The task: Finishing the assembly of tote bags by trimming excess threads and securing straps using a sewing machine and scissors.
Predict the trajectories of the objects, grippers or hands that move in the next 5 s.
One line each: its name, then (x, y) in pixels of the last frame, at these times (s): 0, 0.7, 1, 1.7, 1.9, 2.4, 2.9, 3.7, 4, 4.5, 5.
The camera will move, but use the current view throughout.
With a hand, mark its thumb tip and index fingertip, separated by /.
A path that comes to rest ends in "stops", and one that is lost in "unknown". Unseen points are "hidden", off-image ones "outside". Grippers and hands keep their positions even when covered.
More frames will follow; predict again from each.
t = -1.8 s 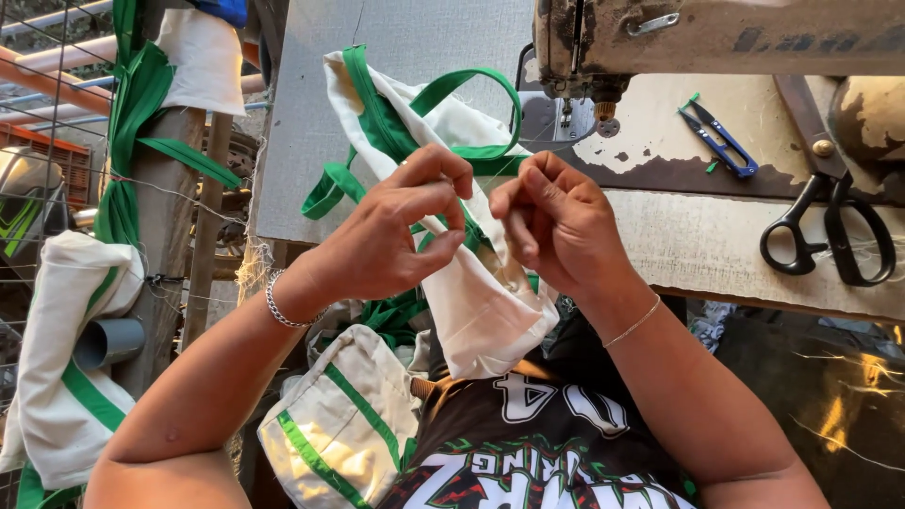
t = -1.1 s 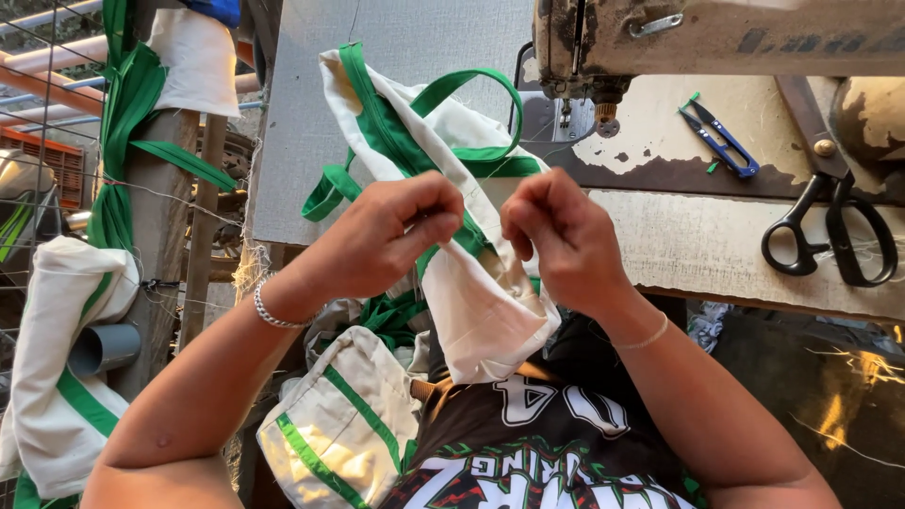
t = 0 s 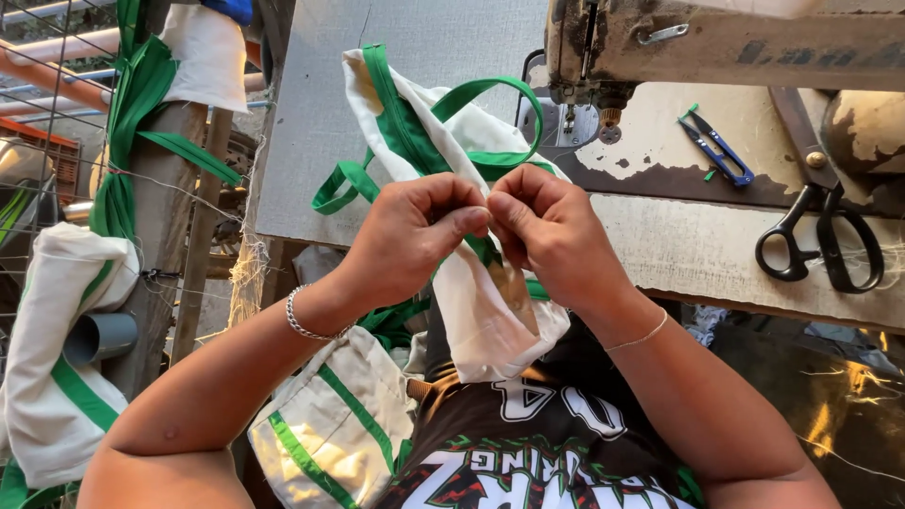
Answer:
left hand: (487, 209)/(494, 215) (480, 205)/(484, 222) (484, 207)/(486, 221) (465, 232)/(448, 238) (459, 238)/(445, 242) (485, 210)/(489, 228) (491, 217)/(494, 226) (488, 212)/(499, 217) (518, 238)/(515, 245) (511, 224)/(511, 229) (474, 221)/(462, 237)
right hand: (492, 195)/(490, 214) (496, 214)/(487, 211) (492, 222)/(485, 220) (542, 204)/(537, 210) (536, 211)/(532, 221) (509, 242)/(499, 247) (517, 208)/(504, 211) (519, 196)/(526, 210) (530, 208)/(523, 193) (528, 216)/(526, 225) (565, 207)/(556, 220)

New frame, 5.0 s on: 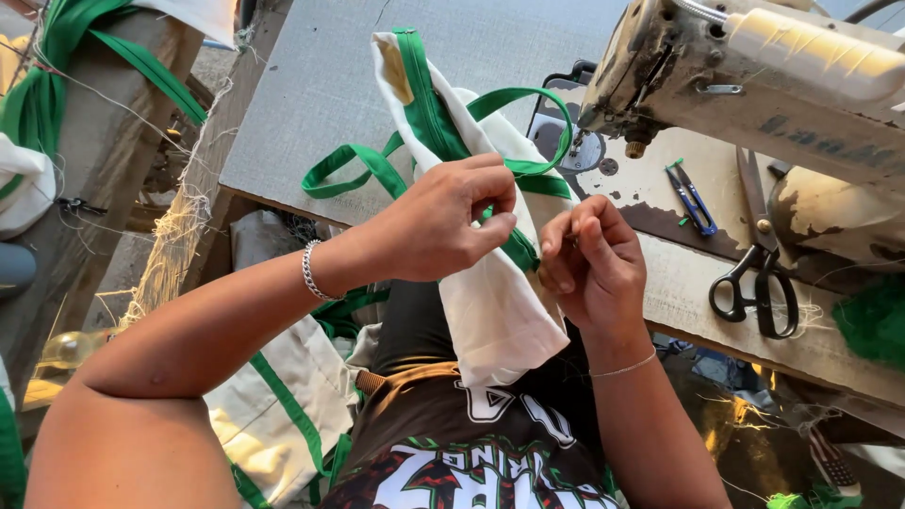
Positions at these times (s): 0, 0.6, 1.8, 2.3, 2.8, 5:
white tote bag with green straps and zipper: (472, 206) (477, 207) (488, 213) (491, 213) (485, 217) outside
blue thread snips: (692, 199) (692, 199) (606, 246) (550, 253) (711, 207) (711, 207)
left hand: (511, 215)/(498, 228) (537, 225)/(521, 224) (546, 211)/(522, 217) (552, 210)/(530, 211) (417, 64)/outside (337, 344)/(361, 317)
right hand: (592, 219)/(578, 231) (542, 236)/(534, 242) (609, 266)/(598, 233) (556, 267)/(545, 249) (601, 233)/(603, 240) outside

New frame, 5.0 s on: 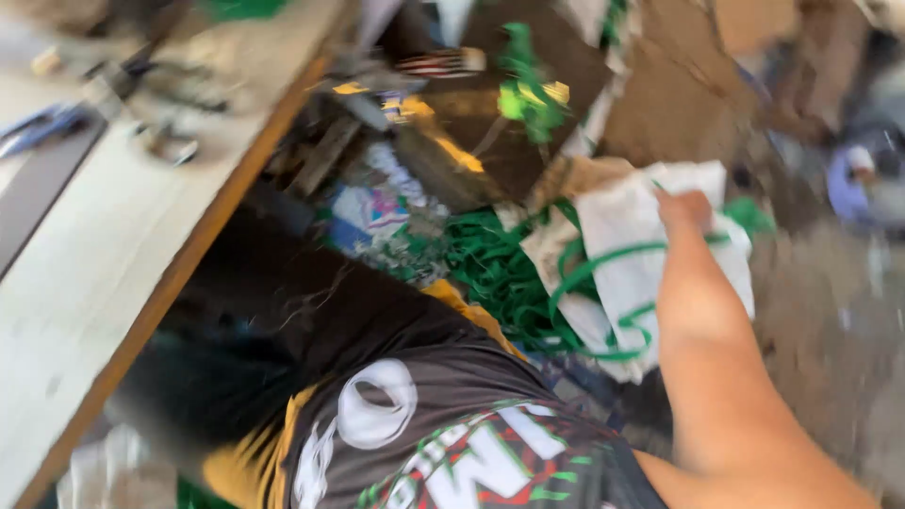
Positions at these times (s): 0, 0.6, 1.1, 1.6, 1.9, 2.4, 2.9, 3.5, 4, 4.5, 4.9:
left hand: (272, 491)/(246, 461) outside outside outside outside outside outside outside outside outside outside
right hand: (657, 191)/(682, 203) (402, 141)/(410, 113) outside outside outside outside outside outside unknown

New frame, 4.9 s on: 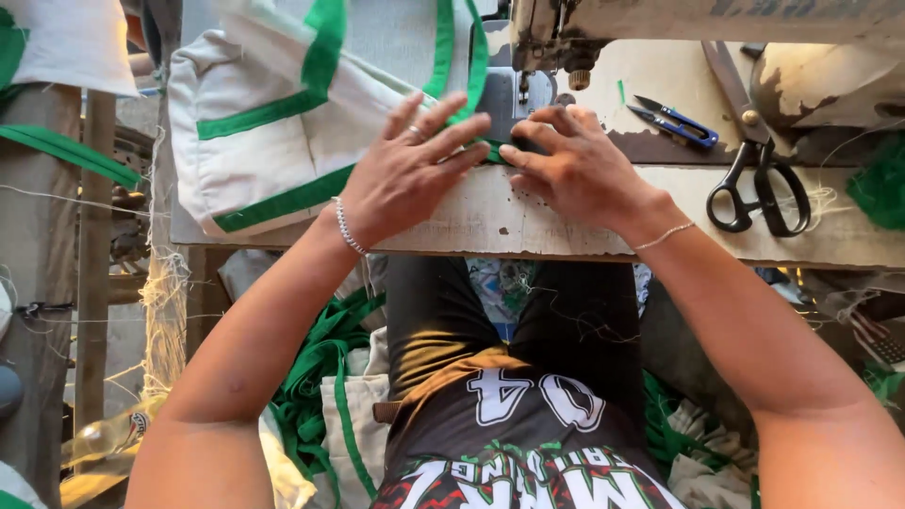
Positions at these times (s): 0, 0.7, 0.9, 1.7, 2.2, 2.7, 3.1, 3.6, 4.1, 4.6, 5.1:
white tote bag with green straps and zipper: (308, 120) (300, 114) (296, 110) (306, 104) (306, 104) (306, 104) (306, 104) (294, 101) (304, 137) (294, 125) (305, 133)
small green fabric piece: hidden hidden hidden hidden outside (577, 318) (521, 262) (547, 183) (514, 193) stops
left hand: (454, 167)/(491, 149) (471, 129)/(496, 118) (475, 127)/(499, 110) (512, 137)/(512, 124) (498, 190)/(507, 177) (580, 295)/(587, 235) (526, 240)/(536, 230) (470, 124)/(473, 130) (495, 191)/(494, 200) (503, 215)/(495, 211) (499, 203)/(483, 214)
right hand: (510, 180)/(502, 151) (552, 124)/(545, 122) (560, 107)/(561, 108) outside outside (614, 288)/(612, 286) (535, 232)/(523, 231) (554, 172)/(550, 167) (531, 176)/(525, 172) (517, 187)/(511, 172) (537, 177)/(524, 164)

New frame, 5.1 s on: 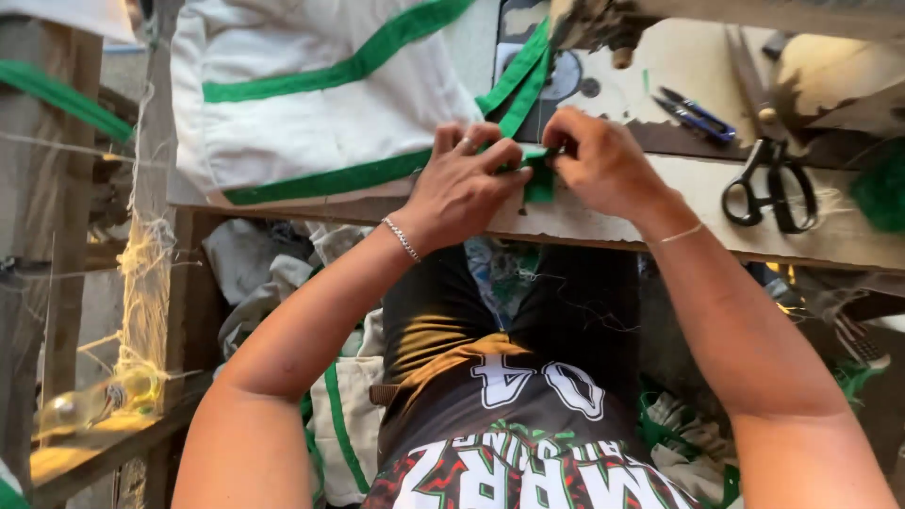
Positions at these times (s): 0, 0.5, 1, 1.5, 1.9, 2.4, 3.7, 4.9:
white tote bag with green straps and zipper: (318, 96) (316, 101) (316, 109) (313, 112) stops
small green fabric piece: (537, 173) (532, 186) (532, 188) (535, 179) (537, 179) (531, 189) (526, 188) (537, 184)
left hand: (525, 179)/(507, 190) (524, 174)/(516, 181) (519, 167)/(518, 175) (522, 173)/(518, 182) (516, 172)/(517, 187) (501, 189)/(504, 200) (511, 182)/(518, 180) (523, 175)/(526, 183)
right hand: (557, 157)/(546, 144) (539, 177)/(536, 173) (535, 183)/(534, 179) (553, 156)/(544, 154) (558, 156)/(548, 155) (535, 194)/(537, 196) (533, 193)/(535, 190) (522, 240)/(536, 204)

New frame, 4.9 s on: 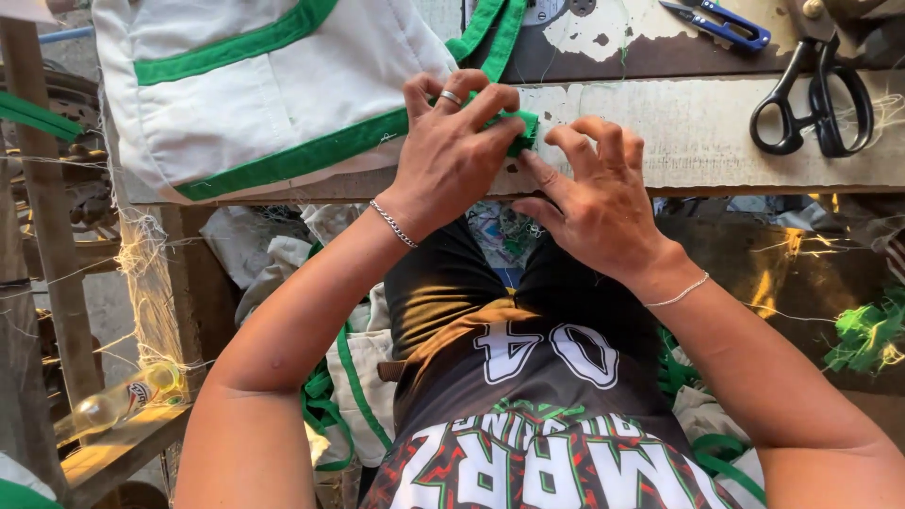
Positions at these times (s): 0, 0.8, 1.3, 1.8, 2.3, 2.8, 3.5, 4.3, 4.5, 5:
white tote bag with green straps and zipper: (269, 82) (275, 79) (278, 77) (275, 77) (273, 80) (271, 81) (268, 77) (249, 50) (252, 34) (242, 26)
small green fabric piece: (522, 131) (527, 132) (527, 134) (522, 137) (523, 130) (525, 128) (527, 125) (524, 21) (530, 16) (529, 9)
left hand: (504, 122)/(508, 133) (511, 130)/(517, 140) (506, 143)/(513, 144) (512, 149)/(504, 152) (498, 121)/(506, 133) (516, 121)/(503, 128) (513, 119)/(511, 125) (515, 23)/(509, 37) (521, 14)/(509, 31) outside/(513, 11)
right hand: (511, 199)/(523, 156) (522, 193)/(526, 156) (535, 162)/(536, 142) (527, 133)/(536, 124) (535, 128)/(537, 132) (540, 124)/(532, 125) (536, 125)/(531, 129) outside (543, 43)/(534, 16) (552, 27)/(542, 4)

